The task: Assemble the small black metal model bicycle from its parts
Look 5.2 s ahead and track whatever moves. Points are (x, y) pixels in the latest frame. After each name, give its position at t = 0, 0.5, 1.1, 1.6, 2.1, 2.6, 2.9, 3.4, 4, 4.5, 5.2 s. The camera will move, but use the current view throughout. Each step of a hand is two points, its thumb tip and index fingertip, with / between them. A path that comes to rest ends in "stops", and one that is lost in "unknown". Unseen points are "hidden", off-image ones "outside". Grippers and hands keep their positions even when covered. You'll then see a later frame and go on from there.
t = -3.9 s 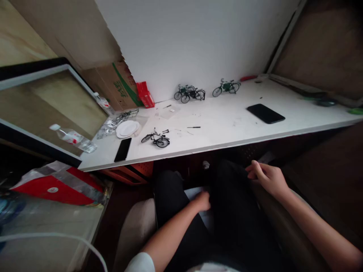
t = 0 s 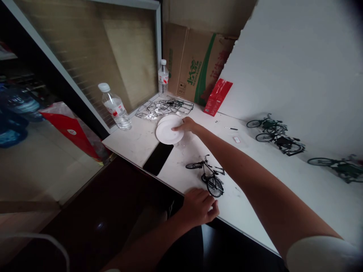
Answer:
white paper plate: (170, 129) (199, 104) (186, 125) (184, 126) (184, 125) (186, 125) (188, 124) (188, 125) (189, 123) (189, 123) (203, 112)
clear plastic bag: (188, 138) (188, 138) (188, 138) (188, 138) (188, 138) (188, 138) (188, 138) (188, 138) (185, 139) (184, 130) (197, 109)
right hand: (172, 128)/(180, 119) (203, 104)/(206, 103) (190, 121)/(197, 121) (187, 122)/(195, 121) (187, 123)/(197, 120) (188, 122)/(198, 120) (190, 122)/(200, 120) (195, 120)/(200, 116) (184, 148)/(183, 128) (188, 128)/(190, 128) (203, 108)/(204, 112)

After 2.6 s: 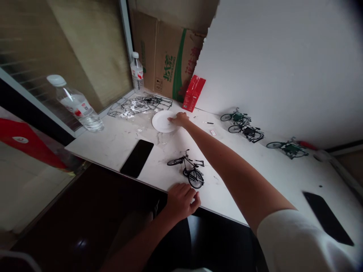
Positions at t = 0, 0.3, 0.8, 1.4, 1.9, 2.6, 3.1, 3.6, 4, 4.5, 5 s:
white paper plate: (165, 122) (167, 121) (167, 121) (166, 119) (166, 119) (180, 108) (186, 97) (177, 112) (179, 116) stops
clear plastic bag: (165, 137) (165, 137) (165, 137) (163, 137) (162, 128) (174, 105) (187, 89) (167, 117) (168, 128) stops
left hand: (196, 192)/(193, 199) (196, 192)/(193, 199) (195, 192)/(193, 199) (196, 193)/(193, 200) (195, 193)/(192, 199) (195, 193)/(192, 199) (196, 193)/(192, 199) (195, 193)/(192, 199) (196, 193)/(193, 200) (196, 187)/(190, 198) (204, 180)/(190, 178)
right hand: (167, 118)/(177, 116) (169, 119)/(179, 116) (174, 116)/(178, 112) (164, 145)/(162, 125) (167, 125)/(169, 124) (180, 103)/(181, 108) (194, 88)/(192, 92) (172, 118)/(173, 121) (174, 136)/(172, 117) (228, 150)/(226, 143) (249, 165)/(243, 160)

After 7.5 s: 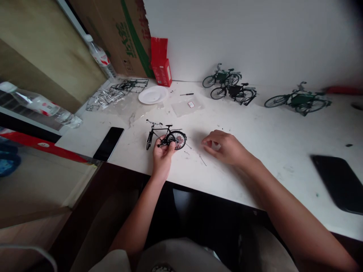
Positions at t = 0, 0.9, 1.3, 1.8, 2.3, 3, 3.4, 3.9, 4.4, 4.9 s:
black model bicycle: (166, 137) (134, 140) (143, 135) (146, 137) (148, 137) (149, 137) (151, 137) stops
black U-shaped kickstand: (172, 140) (172, 140) (172, 140) (172, 140) (179, 136) (173, 140) stops
left hand: (175, 142)/(167, 136) (145, 143)/(136, 140) (155, 139)/(146, 135) (158, 141)/(148, 136) (158, 141)/(150, 136) (159, 140)/(152, 137) (160, 140)/(154, 137) (160, 141)/(156, 140) stops
right hand: (203, 147)/(203, 146) (185, 141)/(182, 139) (173, 141)/(172, 140) (181, 138)/(178, 134) (178, 137)/(178, 137) (178, 144)/(171, 143) (178, 146)/(171, 145) (178, 147)/(170, 146) (176, 146)/(169, 143) (177, 147)/(168, 144)

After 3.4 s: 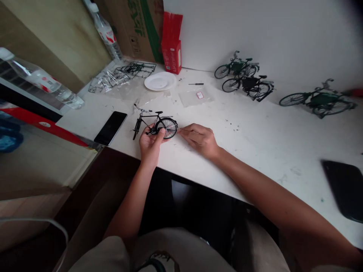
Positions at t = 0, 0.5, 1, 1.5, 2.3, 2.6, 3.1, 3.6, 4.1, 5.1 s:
black U-shaped kickstand: (179, 131) (176, 133) (175, 130) (174, 133) (175, 133) (174, 133) (171, 133) (173, 134) stops
left hand: (165, 128)/(158, 125) (165, 129)/(160, 128) (165, 130)/(161, 128) (165, 129)/(161, 128) (163, 128)/(161, 129) (163, 128)/(160, 129) (162, 128)/(160, 128) (163, 128)/(161, 128) (164, 129)/(163, 128) (173, 129)/(162, 127)
right hand: (183, 136)/(176, 135) (183, 138)/(175, 135) (182, 136)/(174, 132) (182, 137)/(173, 133) (183, 140)/(173, 136) (184, 142)/(173, 139) (180, 140)/(173, 134) (180, 139)/(174, 134) (180, 139)/(175, 135) (195, 138)/(193, 138)

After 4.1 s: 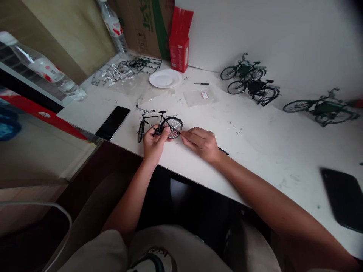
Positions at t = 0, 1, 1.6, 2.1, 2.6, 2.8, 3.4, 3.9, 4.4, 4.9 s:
black model bicycle: (160, 125) (160, 124) (206, 84) (205, 95) (205, 93) (206, 95) (205, 98) (209, 101) stops
black U-shaped kickstand: (179, 134) (180, 133) (218, 103) (215, 111) (215, 110) (216, 111) (215, 116) (219, 119) (218, 116) (217, 119)
thin silver wire stay: hidden (191, 131) (191, 131) (191, 131) (205, 136) (205, 135) (226, 113) (236, 111) (232, 112) (230, 114)
left hand: (169, 127)/(167, 127) (177, 128)/(166, 125) (219, 99)/(208, 90) (217, 105)/(208, 99) (218, 106)/(208, 98) (219, 107)/(208, 98) (217, 111)/(208, 100) (220, 116)/(212, 105) (219, 111)/(212, 104) (217, 114)/(215, 103)
right hand: (184, 138)/(178, 134) (198, 139)/(196, 138) (199, 140)/(189, 134) (200, 139)/(193, 136) (207, 135)/(202, 139) (207, 135)/(204, 139) (224, 118)/(222, 117) (236, 111)/(237, 112) (230, 118)/(229, 116) (227, 121)/(225, 117)

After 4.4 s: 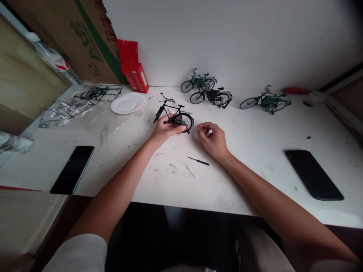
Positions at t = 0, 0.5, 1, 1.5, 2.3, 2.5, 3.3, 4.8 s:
black model bicycle: (174, 116) (175, 119) (173, 124) (175, 120) (179, 123) (178, 123) (176, 123) (170, 116)
black U-shaped kickstand: (187, 131) (188, 134) (178, 145) (188, 136) hidden hidden hidden (187, 128)
thin silver wire stay: (197, 127) (195, 129) (193, 134) (197, 130) (199, 131) (198, 131) (198, 131) (190, 134)
left hand: (186, 127)/(178, 120) (185, 131)/(181, 119) (175, 138)/(177, 128) (184, 131)/(180, 121) (194, 132)/(188, 121) (191, 128)/(188, 122) (191, 126)/(187, 121) (183, 118)/(178, 116)
right hand: (199, 129)/(197, 127) (197, 132)/(194, 129) (195, 136)/(192, 135) (199, 127)/(196, 130) (200, 126)/(198, 135) (199, 127)/(198, 134) (199, 127)/(196, 135) (192, 136)/(190, 137)

